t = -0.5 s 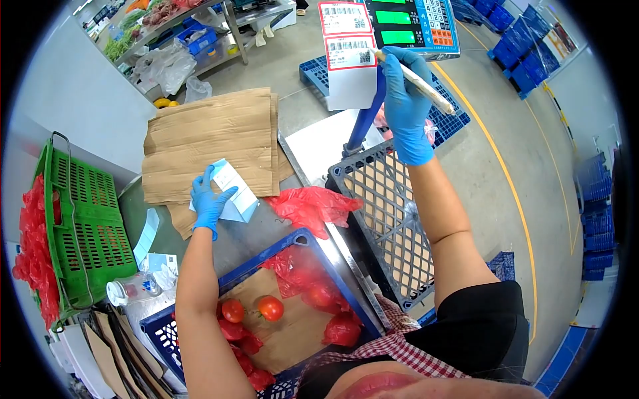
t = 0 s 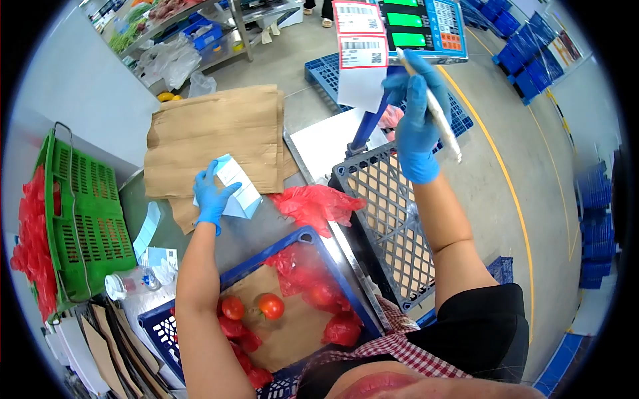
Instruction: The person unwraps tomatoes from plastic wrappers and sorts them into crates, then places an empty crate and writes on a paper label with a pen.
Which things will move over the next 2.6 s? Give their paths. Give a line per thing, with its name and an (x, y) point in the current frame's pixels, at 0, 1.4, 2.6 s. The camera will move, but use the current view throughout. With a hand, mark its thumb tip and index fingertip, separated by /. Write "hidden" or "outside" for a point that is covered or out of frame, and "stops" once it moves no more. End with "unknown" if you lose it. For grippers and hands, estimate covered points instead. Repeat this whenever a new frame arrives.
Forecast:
white pen: (432, 104) (282, 174) (408, 215)
strip of white labels on blue backing: (235, 188) (270, 198) (260, 199)
left hand: (239, 187)/(212, 161) (264, 182)/(273, 178) (254, 189)/(260, 182)
right hand: (407, 79)/(403, 60) (280, 175)/(268, 167) (408, 213)/(408, 204)

